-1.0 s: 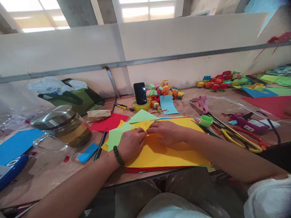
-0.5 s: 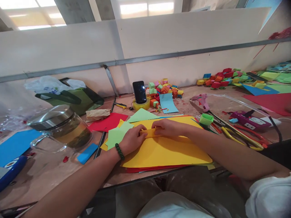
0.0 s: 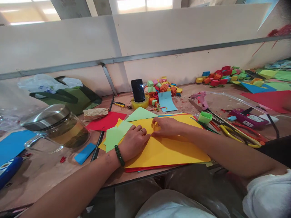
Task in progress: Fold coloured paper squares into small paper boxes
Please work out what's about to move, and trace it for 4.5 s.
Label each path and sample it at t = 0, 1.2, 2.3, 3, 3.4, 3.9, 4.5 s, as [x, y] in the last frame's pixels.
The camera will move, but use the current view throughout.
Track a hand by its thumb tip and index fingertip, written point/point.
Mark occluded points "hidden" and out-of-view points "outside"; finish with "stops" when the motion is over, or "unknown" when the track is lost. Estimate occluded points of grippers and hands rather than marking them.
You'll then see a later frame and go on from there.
small creased yellow paper square: [150, 130] [152, 129] [150, 129] [153, 130] [151, 126] [145, 125] [141, 118]
left hand: [147, 137]/[148, 138] [140, 132]/[145, 136] [146, 133]/[149, 134] [147, 136]/[151, 137] [146, 132]/[149, 131] [146, 128]/[147, 123] [140, 121]/[143, 119]
right hand: [152, 134]/[153, 124] [159, 120]/[152, 120] [158, 131]/[153, 133] [160, 132]/[159, 123] [154, 122]/[158, 122] [152, 117]/[153, 119] [150, 118]/[157, 117]

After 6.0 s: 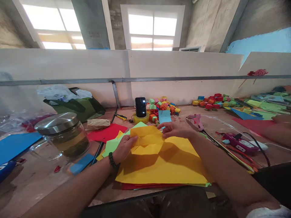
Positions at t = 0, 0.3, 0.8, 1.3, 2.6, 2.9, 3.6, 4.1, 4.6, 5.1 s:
small creased yellow paper square: [147, 139] [157, 154] [155, 146] [150, 145] [145, 155] [145, 154] [147, 155] [146, 149] [146, 156] [148, 159]
left hand: [141, 137]/[143, 141] [152, 147]/[149, 155] [143, 142]/[142, 141] [144, 140]/[141, 141] [147, 150]/[146, 150] [144, 154]/[144, 152] [143, 156]/[147, 151] [141, 148]/[144, 138] [145, 148]/[140, 154] [145, 155]/[146, 154]
right hand: [162, 136]/[157, 129] [155, 149]/[147, 142] [153, 133]/[152, 138] [152, 141]/[151, 141] [150, 140]/[150, 135] [154, 144]/[157, 138] [152, 145]/[153, 140] [154, 143]/[156, 141] [151, 145]/[152, 143] [149, 147]/[151, 146]

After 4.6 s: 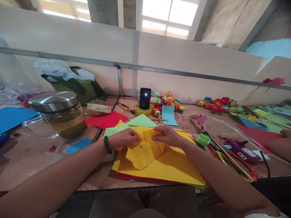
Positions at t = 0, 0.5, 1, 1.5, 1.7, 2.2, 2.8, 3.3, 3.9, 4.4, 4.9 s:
small creased yellow paper square: [145, 149] [147, 152] [146, 144] [147, 149] [147, 148] [147, 150] [146, 151] [146, 148] [147, 149] [154, 138] [154, 141]
left hand: [146, 141]/[139, 146] [144, 148]/[145, 147] [141, 140]/[141, 132] [140, 142]/[140, 137] [136, 142]/[136, 137] [141, 141]/[141, 140] [145, 143]/[143, 142] [145, 139]/[141, 137] [144, 138]/[141, 137] [141, 138]/[143, 142] [143, 141]/[147, 144]
right hand: [151, 139]/[153, 137] [150, 141]/[151, 140] [156, 136]/[155, 133] [153, 140]/[155, 139] [154, 139]/[156, 137] [155, 137]/[152, 134] [154, 134]/[151, 128] [155, 137]/[156, 133] [157, 138]/[155, 137] [165, 133]/[163, 133] [159, 137]/[157, 133]

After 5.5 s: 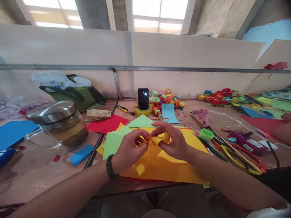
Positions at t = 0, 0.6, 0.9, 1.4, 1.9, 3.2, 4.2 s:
small creased yellow paper square: [151, 149] [151, 148] [151, 151] [149, 152] [149, 154] [148, 159] [149, 144]
left hand: [146, 143]/[147, 143] [146, 143]/[147, 143] [146, 144]/[148, 144] [146, 145]/[145, 143] [147, 146]/[145, 145] [144, 147]/[148, 149] [146, 137]/[146, 136]
right hand: [159, 140]/[152, 129] [161, 131]/[157, 120] [154, 135]/[154, 121] [153, 138]/[153, 121] [154, 141]/[152, 127] [153, 144]/[144, 130] [154, 134]/[153, 132]

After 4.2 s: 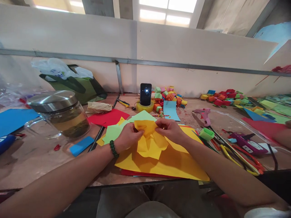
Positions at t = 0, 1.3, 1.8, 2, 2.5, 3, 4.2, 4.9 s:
small creased yellow paper square: [150, 139] [152, 142] [151, 145] [152, 147] [153, 139] [154, 138] [153, 145] [151, 142]
left hand: [147, 132]/[147, 131] [147, 137]/[149, 136] [145, 137]/[146, 139] [144, 131]/[149, 133] [145, 141]/[152, 130] [146, 138]/[151, 129] [150, 133]/[151, 132] [147, 131]/[148, 129]
right hand: [156, 129]/[154, 128] [158, 132]/[155, 127] [158, 134]/[153, 135] [159, 134]/[152, 134] [165, 132]/[161, 137] [163, 129]/[162, 129] [156, 130]/[157, 132] [156, 132]/[156, 130]

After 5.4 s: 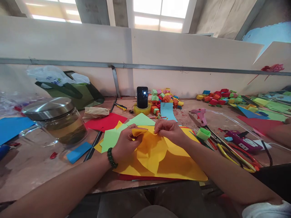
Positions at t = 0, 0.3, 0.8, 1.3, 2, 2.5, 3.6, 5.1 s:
small creased yellow paper square: [150, 148] [151, 150] [148, 142] [146, 142] [148, 149] [150, 152] [148, 149] [146, 156]
left hand: [143, 134]/[145, 140] [142, 135]/[149, 135] [142, 137]/[143, 134] [142, 137]/[148, 134] [141, 134]/[141, 141] [145, 139]/[146, 145] [142, 135]/[149, 131] [144, 138]/[147, 143]
right hand: [158, 132]/[156, 135] [157, 138]/[154, 142] [152, 142]/[153, 143] [151, 141]/[153, 143] [152, 138]/[151, 139] [151, 137]/[151, 140] [151, 133]/[152, 132] [147, 138]/[149, 135]

